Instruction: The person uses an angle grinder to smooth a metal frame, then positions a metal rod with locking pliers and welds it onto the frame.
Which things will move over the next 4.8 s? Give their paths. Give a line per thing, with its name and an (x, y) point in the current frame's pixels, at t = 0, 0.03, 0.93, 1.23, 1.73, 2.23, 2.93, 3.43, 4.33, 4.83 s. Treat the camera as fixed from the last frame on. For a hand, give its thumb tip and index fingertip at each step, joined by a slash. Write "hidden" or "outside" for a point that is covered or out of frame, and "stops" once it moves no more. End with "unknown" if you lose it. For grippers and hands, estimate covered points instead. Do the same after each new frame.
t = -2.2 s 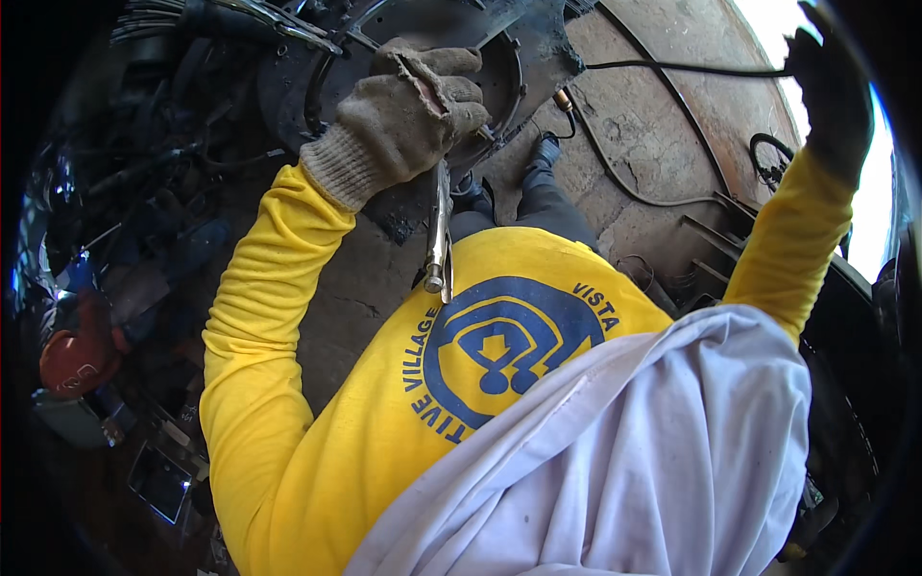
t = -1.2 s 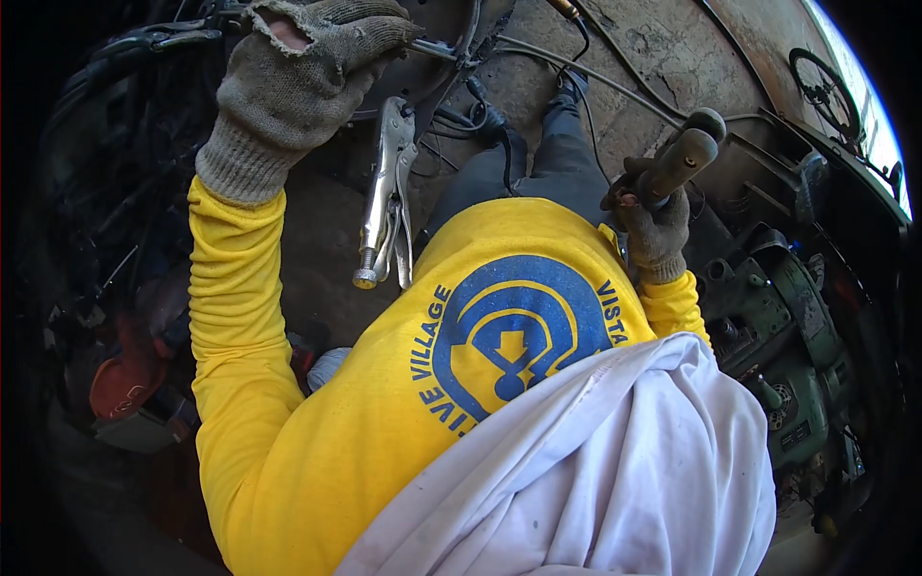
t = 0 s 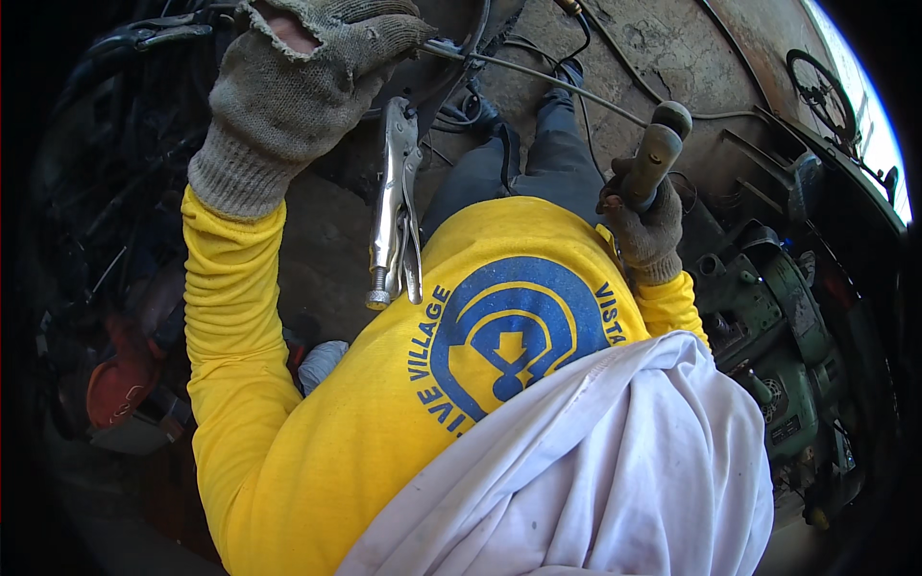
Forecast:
welding electrode holder with electrode: (651, 161) (653, 161) (692, 112) (689, 107) (683, 120) (681, 110) (685, 85) (684, 77) (673, 115) (709, 123)
left hand: (393, 53)/(421, 26) (394, 52)/(421, 27) (394, 54)/(416, 29) (406, 48)/(419, 23) (416, 48)/(427, 21) (378, 56)/(410, 23) (412, 51)/(426, 20) (372, 53)/(393, 21) (346, 74)/(365, 51) (415, 53)/(427, 30)
right hand: (605, 199)/(616, 163) (604, 199)/(616, 163) (653, 179)/(657, 143) (651, 178)/(658, 143) (641, 187)/(648, 154) (643, 184)/(657, 145) (656, 173)/(668, 142) (665, 174)/(675, 128) (646, 190)/(670, 150) (655, 196)/(668, 162)

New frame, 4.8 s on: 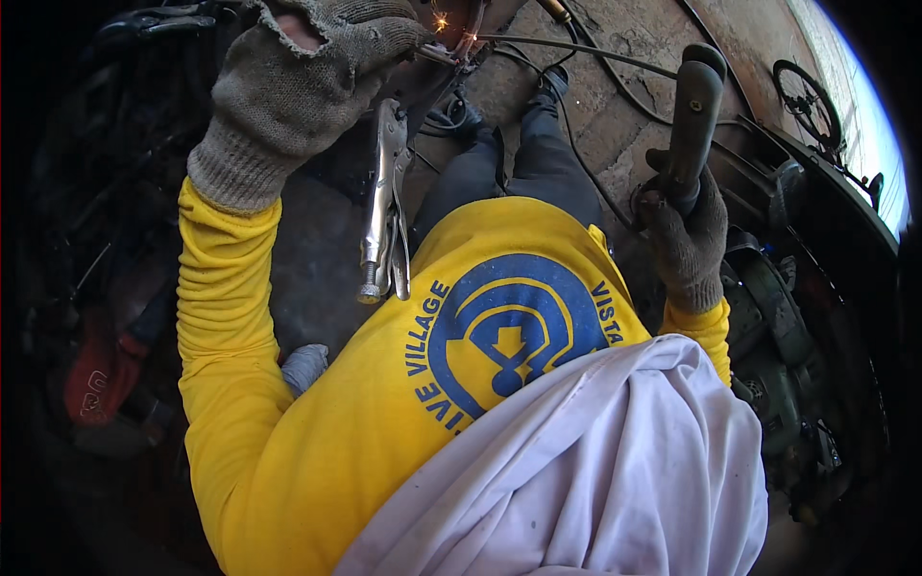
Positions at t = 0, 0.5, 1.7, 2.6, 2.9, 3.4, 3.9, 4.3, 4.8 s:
welding electrode holder with electrode: (693, 127) (666, 121) (659, 113) (656, 159) (651, 153) (647, 148) (677, 159) (654, 152) (650, 147)
left hand: (409, 48)/(423, 26) (398, 39)/(428, 19) (372, 47)/(425, 5) (411, 49)/(421, 19) (414, 47)/(429, 13) (357, 54)/(380, 15) (416, 47)/(436, 12) (397, 43)/(421, 13) (400, 38)/(429, 8)
right hand: (638, 196)/(651, 164) (623, 193)/(641, 160) (626, 186)/(628, 168) (605, 214)/(624, 183) (600, 212)/(621, 184) (600, 210)/(623, 162) (619, 210)/(632, 175) (602, 210)/(621, 185) (598, 209)/(618, 180)

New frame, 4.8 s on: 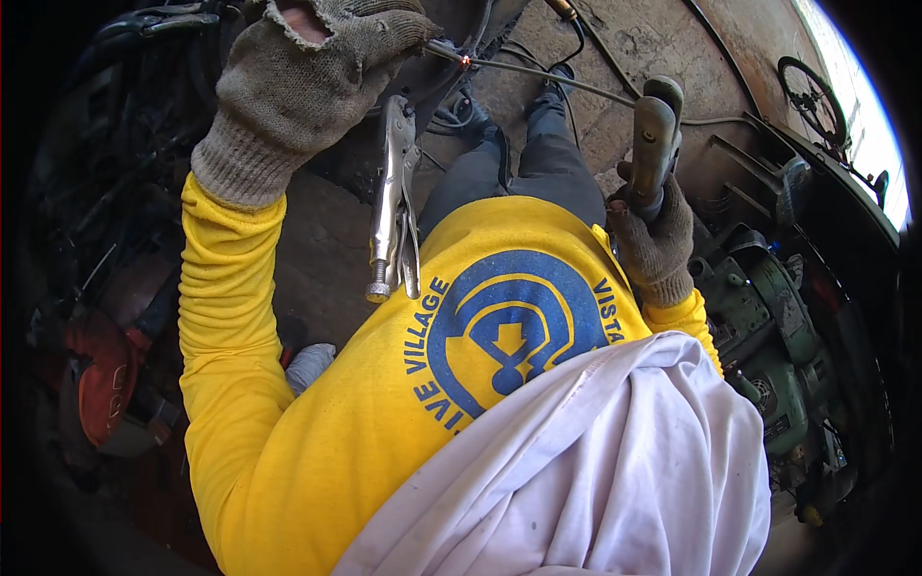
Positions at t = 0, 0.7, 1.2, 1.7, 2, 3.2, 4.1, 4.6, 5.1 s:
welding electrode holder with electrode: (654, 145) (655, 145) (652, 143) (641, 197) (658, 188) (618, 187) (654, 214) (622, 194) (636, 193)
left hand: (415, 44)/(444, 17) (417, 44)/(441, 17) (415, 43)/(434, 19) (389, 39)/(424, 12) (422, 36)/(446, 8) (422, 38)/(445, 8) (444, 45)/(449, 15) (434, 44)/(445, 15) (427, 44)/(453, 13)
right hand: (605, 206)/(624, 177) (606, 202)/(625, 180) (604, 203)/(621, 178) (609, 228)/(625, 172) (618, 225)/(641, 173) (588, 215)/(608, 177) (688, 213)/(677, 222) (591, 220)/(611, 183) (595, 216)/(619, 189)

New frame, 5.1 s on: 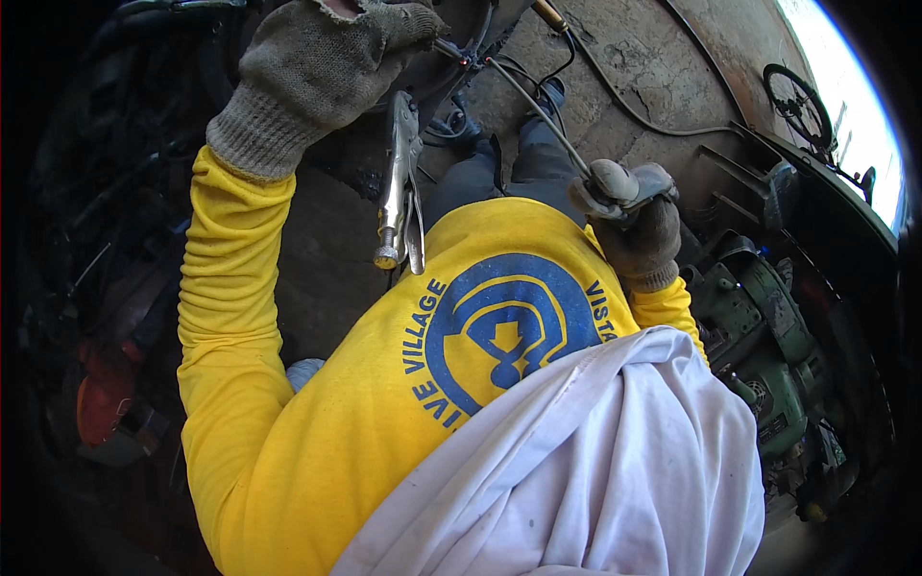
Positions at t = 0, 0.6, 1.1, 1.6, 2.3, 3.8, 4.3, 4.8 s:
welding electrode holder with electrode: (622, 189) (634, 188) (647, 181) (809, 81) hidden hidden hidden hidden
silver locking pliers: (399, 181) (399, 181) (399, 181) (399, 181) (399, 181) (392, 152) (396, 167) (403, 141)
left hand: (427, 39)/(452, 9) (425, 40)/(443, 4) (389, 40)/(422, 11) (412, 37)/(419, 10) (324, 122)/(294, 74) (373, 212)/(355, 188) (429, 199)/(382, 152) (389, 163)/(362, 143)
right hand: (584, 212)/(606, 185) (613, 200)/(623, 179) (610, 209)/(634, 166) (749, 71)/(769, 63) unknown

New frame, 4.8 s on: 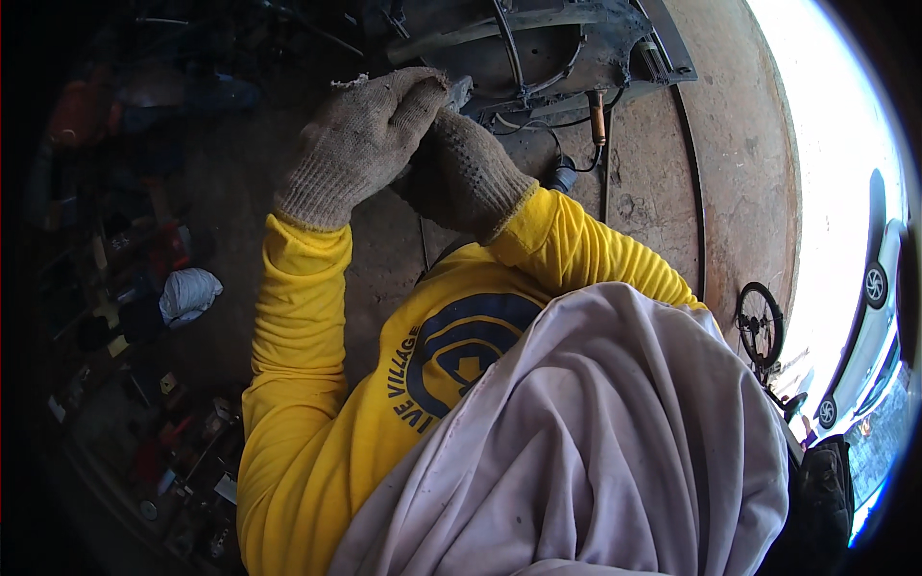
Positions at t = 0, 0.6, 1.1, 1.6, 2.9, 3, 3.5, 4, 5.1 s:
silver locking pliers: (455, 95) (459, 96) (407, 95) (344, 156) (311, 60) (305, 66) (330, 70) (420, 61) (463, 151)
left hand: (441, 93)/(433, 78) (444, 104)/(433, 86) (333, 101)/(339, 94) (350, 144)/(355, 108) (299, 84)/(339, 33) (292, 87)/(343, 38) (302, 55)/(417, 28) (405, 72)/(440, 58) (507, 136)/(504, 95)
right hand: (391, 159)/(375, 131) (388, 178)/(384, 141) (383, 190)/(382, 182) (407, 199)/(408, 168) (396, 134)/(388, 143) (379, 150)/(373, 165) (400, 161)/(384, 164) (426, 154)/(414, 157) (427, 160)/(417, 136)

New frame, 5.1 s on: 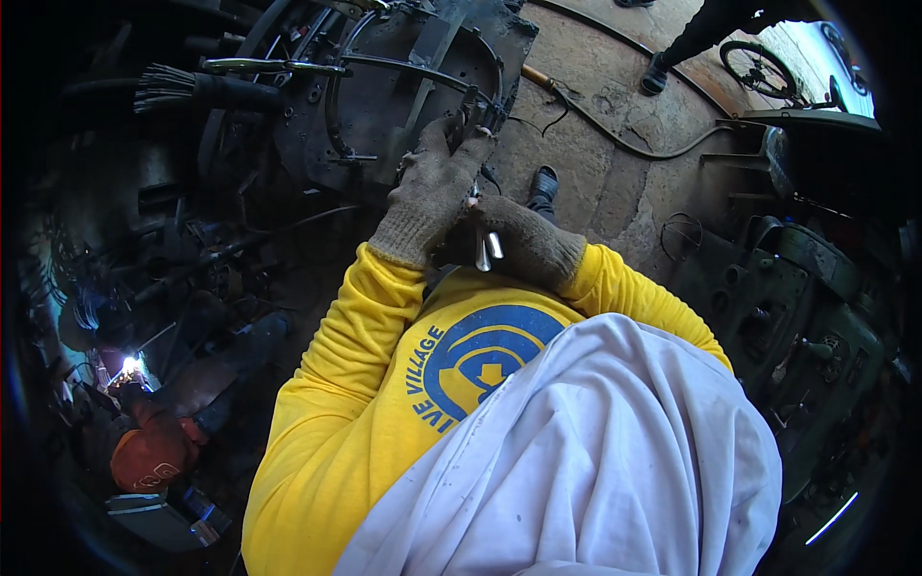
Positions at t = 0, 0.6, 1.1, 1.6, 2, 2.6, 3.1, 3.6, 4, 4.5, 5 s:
silver locking pliers: (477, 180) (465, 177) (468, 168) (467, 162) (456, 161) (464, 154) (464, 159) (463, 152) (457, 157) stops
left hand: (489, 139)/(450, 121) (469, 172)/(453, 138) (462, 151)/(457, 128) (477, 154)/(451, 126) (424, 95)/(442, 66) (403, 99)/(446, 78) (403, 97)/(443, 77) (415, 94)/(440, 77) (416, 93)/(441, 74) (445, 145)/(434, 120) (418, 96)/(444, 71)
right hand: (460, 216)/(433, 210) (449, 251)/(445, 194) (453, 245)/(450, 182) (466, 178)/(438, 183) (448, 203)/(427, 196) (461, 171)/(437, 193) (464, 175)/(427, 190) (465, 186)/(431, 197) (454, 190)/(425, 194) (434, 239)/(424, 210) (439, 210)/(417, 206)

